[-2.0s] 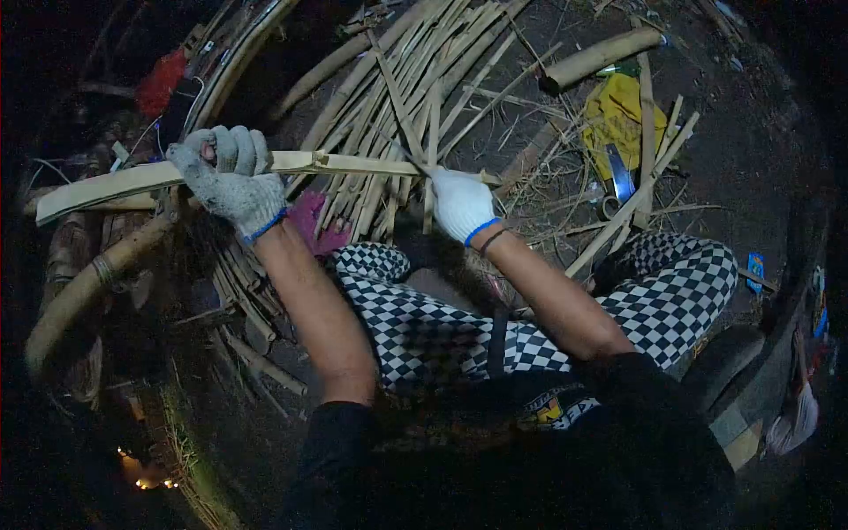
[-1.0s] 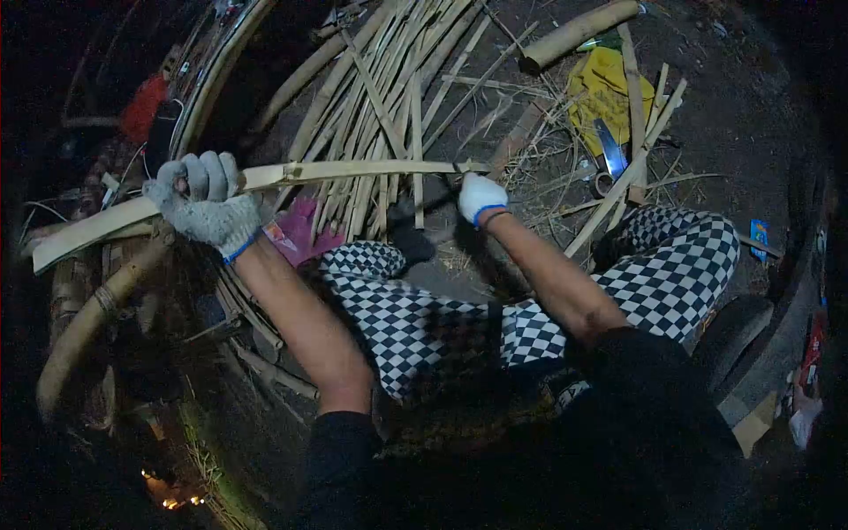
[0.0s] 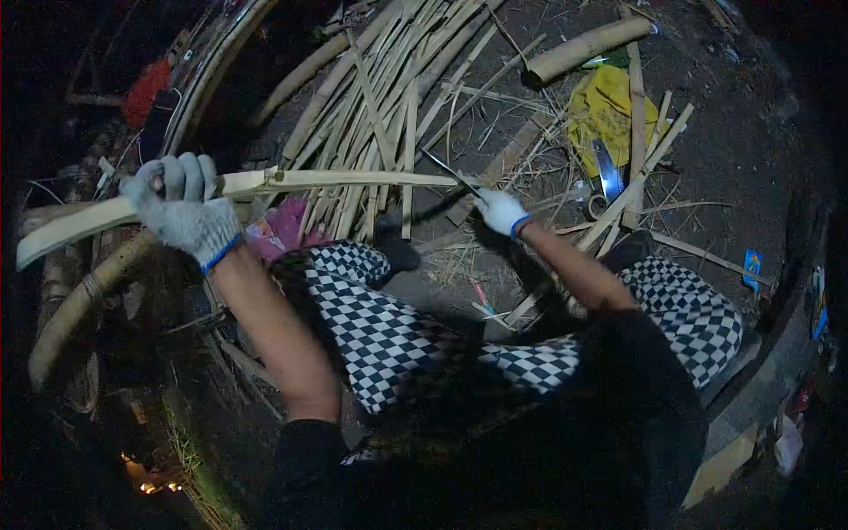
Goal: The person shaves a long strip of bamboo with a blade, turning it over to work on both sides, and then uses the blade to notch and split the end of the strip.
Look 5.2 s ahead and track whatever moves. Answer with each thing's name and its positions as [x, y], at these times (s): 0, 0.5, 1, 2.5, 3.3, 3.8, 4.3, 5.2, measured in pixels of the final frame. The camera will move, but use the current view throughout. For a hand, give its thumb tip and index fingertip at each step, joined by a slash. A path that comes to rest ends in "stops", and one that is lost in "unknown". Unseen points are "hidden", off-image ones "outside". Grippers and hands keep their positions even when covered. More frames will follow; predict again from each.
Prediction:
long bamboo strip: [272, 180] [310, 186] [311, 194] [296, 185] [291, 187] [285, 187] [280, 194] [283, 211]
long steel knife: [453, 175] [432, 181] [399, 163] [402, 162] [479, 181] [484, 187] [469, 179] [437, 170]
left hand: [138, 166]/[158, 184] [112, 197]/[153, 210] [125, 209]/[160, 224] [119, 199]/[150, 219] [109, 214]/[143, 228] [111, 213]/[142, 230] [108, 218]/[142, 234] [131, 283]/[154, 285]
right hand: [475, 201]/[479, 198] [463, 201]/[465, 195] [439, 198]/[437, 189] [441, 197]/[448, 199] [486, 207]/[489, 206] [489, 205]/[490, 205] [493, 209]/[495, 206] [453, 203]/[454, 203]

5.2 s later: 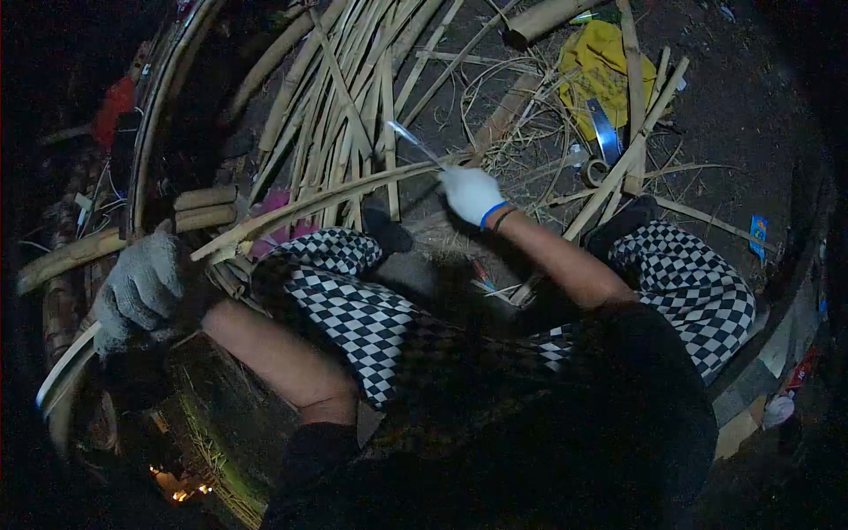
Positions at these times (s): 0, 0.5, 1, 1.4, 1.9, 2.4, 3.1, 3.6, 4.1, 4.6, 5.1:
long bamboo strip: [242, 232] [248, 238] [237, 228] [228, 232] [234, 227] [230, 220] [226, 230] [218, 226] [212, 293] [209, 341] [213, 330]
long steel knife: [423, 147] [483, 160] [453, 160] [441, 161] [417, 147] [436, 148] [477, 159] [474, 156] [302, 172] [264, 242] [260, 249]
left hand: [106, 351]/[128, 344] [101, 368]/[124, 354] [94, 340]/[117, 328] [93, 317]/[123, 320] [96, 333]/[123, 329] [84, 305]/[113, 310] [88, 309]/[116, 312] [85, 284]/[110, 290] [112, 370]/[130, 323] [126, 387]/[148, 336] [121, 375]/[148, 343]
right hand: [443, 182]/[444, 181] [485, 181]/[489, 182] [455, 169]/[461, 168] [445, 174]/[449, 173] [452, 177]/[457, 176] [464, 180]/[466, 176] [485, 180]/[489, 180] [479, 182]/[486, 183] [356, 206]/[373, 197] [343, 297]/[348, 286] [336, 299]/[341, 287]

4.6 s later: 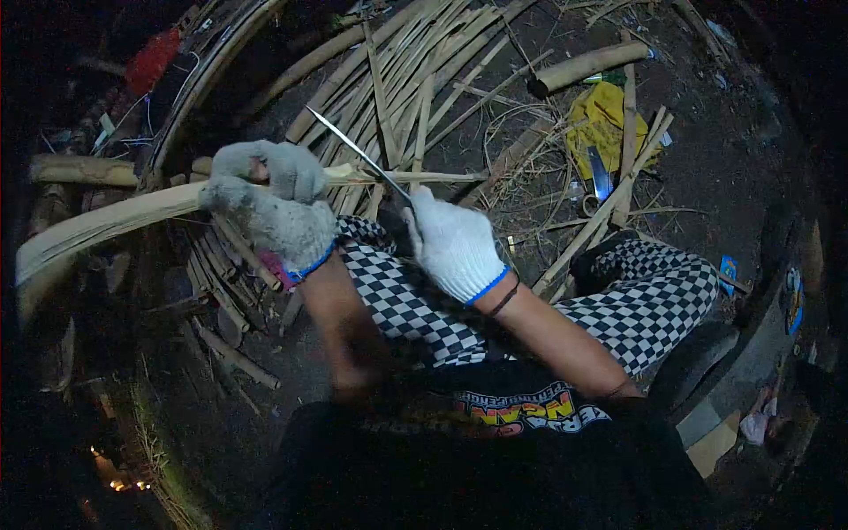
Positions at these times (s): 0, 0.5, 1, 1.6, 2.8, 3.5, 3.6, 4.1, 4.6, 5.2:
long bamboo strip: [347, 174] [342, 176] [333, 179] [327, 175] [308, 149] [313, 141] [309, 143] [310, 129] [311, 122] [307, 122]
long steel knife: [364, 159] [363, 161] [371, 166] [384, 164] [421, 155] [449, 166] [444, 162] [412, 151] [403, 155] [463, 175]
left hand: [199, 198]/[260, 163] [191, 193]/[247, 174] [183, 195]/[237, 179] [184, 193]/[230, 190] [181, 133]/[223, 147] [197, 118]/[224, 129] [194, 122]/[222, 131] [179, 113]/[221, 116] [182, 96]/[229, 93] [185, 85]/[224, 94]
right hand: [419, 218]/[426, 209] [415, 216]/[422, 207] [418, 216]/[419, 207] [418, 209]/[421, 202] [437, 192]/[444, 188] [455, 195]/[461, 194] [455, 191]/[459, 191] [450, 187]/[455, 186] [444, 184]/[449, 182] [466, 190]/[470, 193]

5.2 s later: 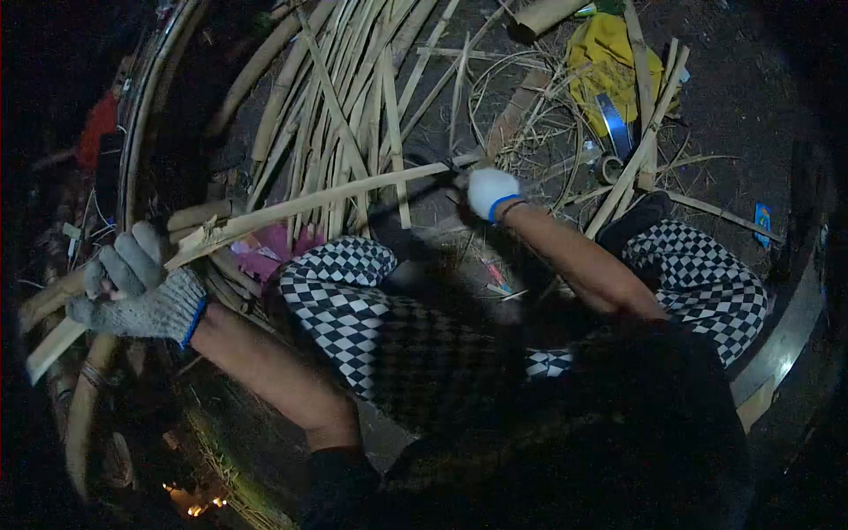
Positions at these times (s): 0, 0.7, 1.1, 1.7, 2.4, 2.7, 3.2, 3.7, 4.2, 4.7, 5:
long bamboo strip: [212, 235] [207, 231] [201, 235] [198, 242] [201, 252] [200, 249] [196, 251] [203, 247] [223, 360] [217, 365] [184, 368]
long steel knife: [454, 171] [409, 194] [410, 181] [449, 165] [470, 161] [455, 182] [490, 166] [387, 153] [306, 226] [456, 258] [427, 280]
left hand: [68, 304]/[102, 283] [66, 292]/[100, 274] [69, 301]/[104, 287] [68, 306]/[100, 294] [72, 303]/[104, 291] [73, 321]/[103, 304] [84, 325]/[108, 311] [81, 307]/[91, 267] [116, 406]/[142, 356] [128, 398]/[155, 363] [123, 399]/[141, 350]
right hand: [461, 191]/[468, 190] [466, 198]/[465, 188] [455, 195]/[463, 194] [464, 201]/[470, 201] [478, 196]/[484, 194] [477, 204]/[482, 199] [489, 204]/[495, 206] [411, 179]/[428, 179] [377, 265]/[390, 240] [472, 268]/[467, 288] [448, 287]/[449, 310]

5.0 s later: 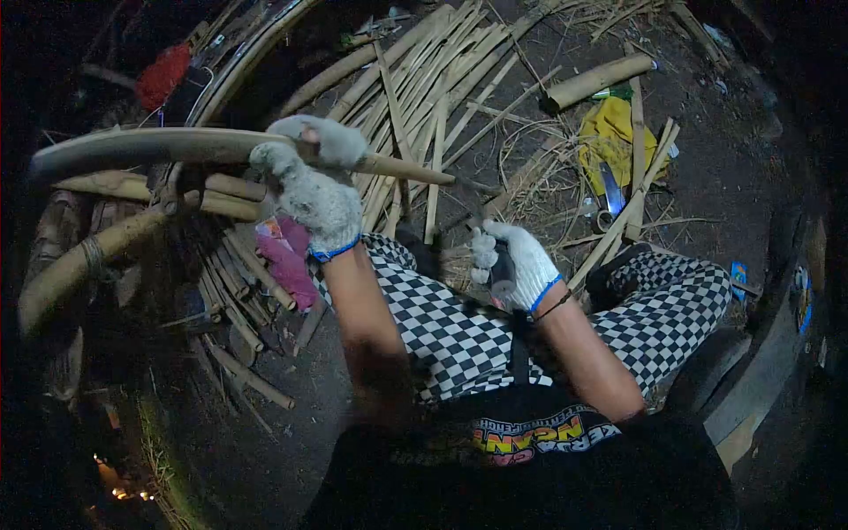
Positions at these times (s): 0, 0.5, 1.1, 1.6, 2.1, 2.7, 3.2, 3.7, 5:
long bamboo strip: [338, 158] [317, 109] [330, 74] [345, 57] [370, 36] [383, 13] [361, 1] [341, 24] [348, 80]
long steel knife: [477, 212] [481, 202] [457, 176] [428, 122] outside outside outside hidden hidden
left hand: [256, 154]/[303, 138] [330, 114]/[332, 127] [340, 61]/[354, 55] [363, 63]/[360, 82] [378, 44]/[382, 56] [393, 23]/[381, 39] outside/[379, 3] [335, 0]/[351, 8] [307, 33]/[325, 28]
right hand: [489, 223]/[489, 233] [494, 211]/[495, 225] [480, 185]/[466, 200] [464, 149]/[453, 173] [436, 56]/[448, 50] [429, 10]/[444, 17] outside outside unknown

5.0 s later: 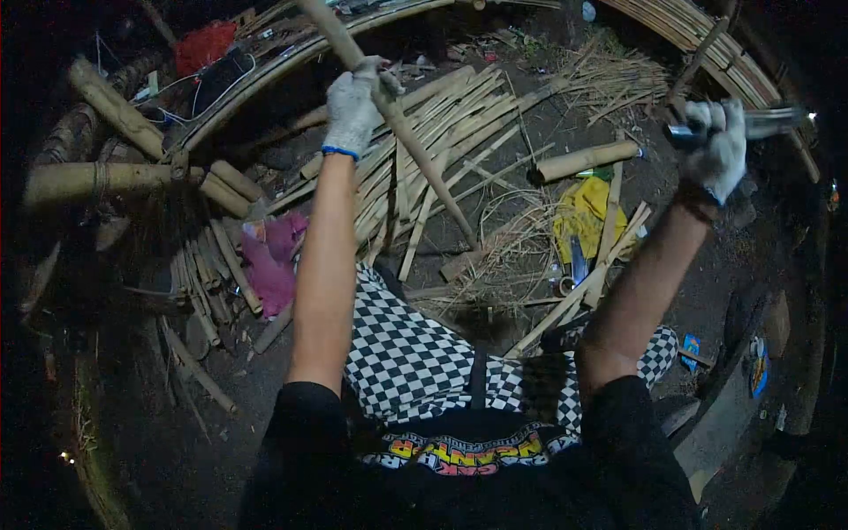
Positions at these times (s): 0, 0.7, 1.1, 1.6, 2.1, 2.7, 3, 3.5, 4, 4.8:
long bamboo strip: [391, 113] [397, 180] [410, 196] [415, 193] [411, 189] [399, 184] [383, 182] [377, 177] [365, 175] [343, 175]
long steel knife: [755, 125] [424, 186] [403, 180] [409, 183] [410, 174] [419, 185] [415, 186] [447, 223] [444, 221] [468, 246]
left hand: [374, 62]/[387, 63] [350, 137]/[356, 155] [357, 155]/[359, 179] [357, 150]/[368, 173] [356, 143]/[365, 167] [349, 138]/[353, 159] [324, 134]/[340, 152] [317, 130]/[336, 149] [312, 126]/[322, 143] [296, 127]/[300, 141]
right hand: [732, 111]/[721, 93] [442, 243]/[444, 224] [424, 249]/[430, 236] [431, 246]/[437, 241] [430, 240]/[435, 229] [434, 235]/[439, 227] [431, 239]/[434, 230] [447, 245]/[451, 237] [448, 240]/[450, 234] [466, 255]/[473, 248]

